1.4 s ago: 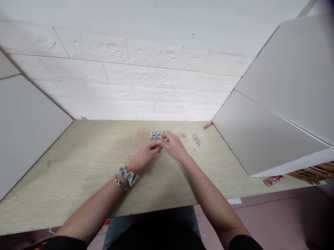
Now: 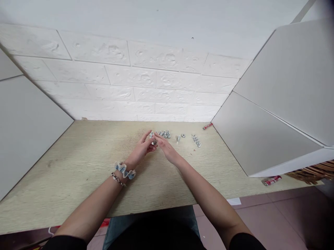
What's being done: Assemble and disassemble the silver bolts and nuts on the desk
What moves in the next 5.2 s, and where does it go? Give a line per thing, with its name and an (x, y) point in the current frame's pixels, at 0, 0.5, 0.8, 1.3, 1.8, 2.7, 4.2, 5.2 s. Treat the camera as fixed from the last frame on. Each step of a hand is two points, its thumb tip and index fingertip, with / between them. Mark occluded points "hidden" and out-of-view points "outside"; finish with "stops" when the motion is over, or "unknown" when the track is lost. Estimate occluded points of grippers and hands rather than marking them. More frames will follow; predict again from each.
silver bolt: (153, 143) (152, 140) (153, 142) (151, 141) (158, 146) (152, 146) (148, 136) (148, 135)
silver nut: (154, 143) (153, 140) (154, 142) (152, 141) (160, 145) (153, 146) (148, 136) (148, 135)
left hand: (155, 138)/(152, 131) (151, 136)/(149, 130) (153, 137)/(152, 132) (152, 136)/(150, 131) (160, 143)/(156, 139) (152, 148)/(153, 150) (149, 143)/(146, 136) (146, 138)/(146, 134)
right hand: (159, 140)/(151, 140) (170, 133)/(170, 149) (161, 138)/(152, 136) (166, 135)/(164, 147) (162, 144)/(161, 145) (155, 148)/(152, 144) (153, 152)/(152, 152) (198, 147)/(202, 145)

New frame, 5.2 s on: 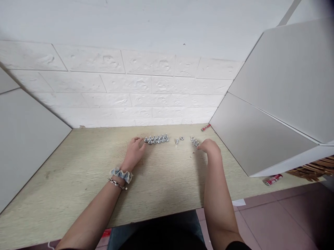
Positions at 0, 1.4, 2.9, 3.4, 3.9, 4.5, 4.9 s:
silver bolt: (197, 147) (157, 151) (156, 147) stops
silver washer: hidden hidden (174, 134) (156, 147) (155, 150) (155, 147) (155, 147)
left hand: (145, 144)/(144, 139) (161, 153)/(161, 158) (159, 148)/(159, 152) (158, 152)/(157, 156) unknown
right hand: (198, 149)/(202, 147) (159, 150)/(160, 152) (172, 135)/(173, 132) (156, 150)/(153, 146) (157, 148)/(154, 149) (178, 140)/(179, 140) (178, 141)/(178, 141)

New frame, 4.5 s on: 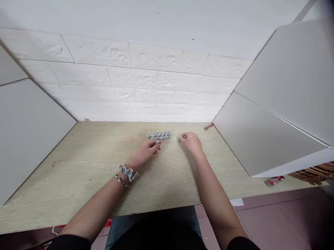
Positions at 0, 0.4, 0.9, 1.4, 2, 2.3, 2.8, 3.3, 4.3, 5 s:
silver bolt: (158, 142) (158, 142) (158, 143) (158, 145) (158, 146) (158, 145) (155, 141) (152, 137) (148, 139) (151, 140)
silver washer: (158, 142) (158, 142) (158, 143) hidden hidden hidden hidden (151, 137) hidden (151, 140)
silver nut: (181, 138) (180, 137) (160, 142) (159, 144) (160, 145) (159, 145) (156, 141) (152, 136) (149, 139) (152, 140)
left hand: (161, 144)/(161, 147) (161, 144)/(161, 147) (162, 145)/(162, 148) (161, 146)/(163, 147) (160, 147)/(165, 145) (160, 147)/(164, 147) (165, 151)/(166, 154) (157, 139)/(156, 146) (148, 134)/(145, 127) (151, 135)/(149, 129)
right hand: (180, 138)/(181, 137) (180, 138)/(180, 138) (162, 142)/(159, 140) (161, 145)/(157, 144) (160, 146)/(159, 146) (161, 146)/(158, 146) (159, 141)/(162, 145) (165, 140)/(154, 144) (180, 138)/(171, 155) (165, 141)/(156, 149)

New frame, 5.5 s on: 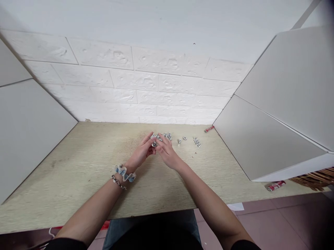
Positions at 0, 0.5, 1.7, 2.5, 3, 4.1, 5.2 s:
silver bolt: (154, 144) (149, 141) (146, 139) (147, 142) (148, 141) stops
silver washer: (154, 144) (149, 141) hidden (147, 142) (148, 141) stops
silver nut: (155, 144) (149, 141) (147, 139) (148, 142) (149, 141) stops
silver bolt: hidden hidden hidden hidden (199, 146) (198, 145) (160, 148)
left hand: (155, 138)/(154, 132) (149, 136)/(147, 130) (148, 140)/(149, 141) (149, 145)/(148, 139) (149, 146)/(149, 148) (152, 145)/(151, 150) (162, 153)/(162, 154)
right hand: (157, 147)/(153, 137) (163, 142)/(152, 147) (155, 151)/(151, 150) (156, 150)/(153, 149) (155, 151)/(153, 150) (199, 146)/(202, 146) (161, 150)/(162, 153)

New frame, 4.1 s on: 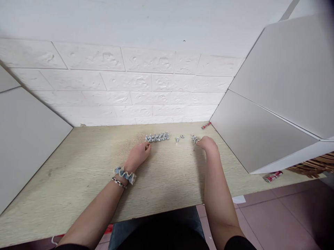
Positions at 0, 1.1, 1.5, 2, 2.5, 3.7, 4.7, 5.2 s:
silver bolt: (196, 142) (158, 148) (157, 146) (157, 146) (154, 143) (155, 145) (152, 141) (155, 143)
silver washer: hidden (182, 137) (182, 136) (182, 136) (182, 136) (156, 144) stops
silver nut: hidden hidden hidden hidden hidden hidden (172, 133) (156, 141)
left hand: (150, 146)/(150, 150) (160, 153)/(161, 153) (159, 149)/(159, 148) (159, 148)/(158, 147) (156, 145)/(155, 148) (160, 148)/(161, 143) (156, 143)/(156, 142) (158, 145)/(159, 143)
right hand: (197, 143)/(200, 143) (159, 150)/(160, 153) (167, 136)/(166, 137) (181, 137)/(183, 138) (182, 136)/(183, 136) (157, 145)/(154, 144) (171, 135)/(170, 134) (158, 142)/(153, 140)

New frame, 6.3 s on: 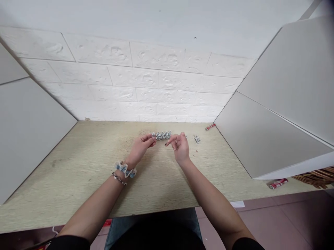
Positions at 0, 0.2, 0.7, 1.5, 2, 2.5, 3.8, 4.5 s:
silver bolt: (154, 138) (155, 141) (153, 142) (154, 141) (154, 142) (155, 143) (146, 136) (146, 136)
silver washer: (155, 141) (155, 141) (153, 142) (154, 141) (154, 142) (155, 143) (147, 137) (146, 137)
silver nut: (155, 138) (156, 140) (154, 142) (155, 141) (155, 142) (156, 143) (147, 136) (146, 136)
left hand: (157, 137)/(157, 139) (155, 135)/(158, 141) (154, 136)/(150, 131) (153, 136)/(152, 133) (155, 137)/(154, 135) (156, 138)/(155, 135) (146, 136)/(146, 136) (144, 135)/(145, 134)
right hand: (183, 132)/(163, 140) (173, 134)/(160, 140) (162, 140)/(152, 141) (178, 135)/(178, 149) (162, 142)/(156, 147) (160, 141)/(153, 144) (167, 136)/(164, 142) (198, 136)/(203, 135)

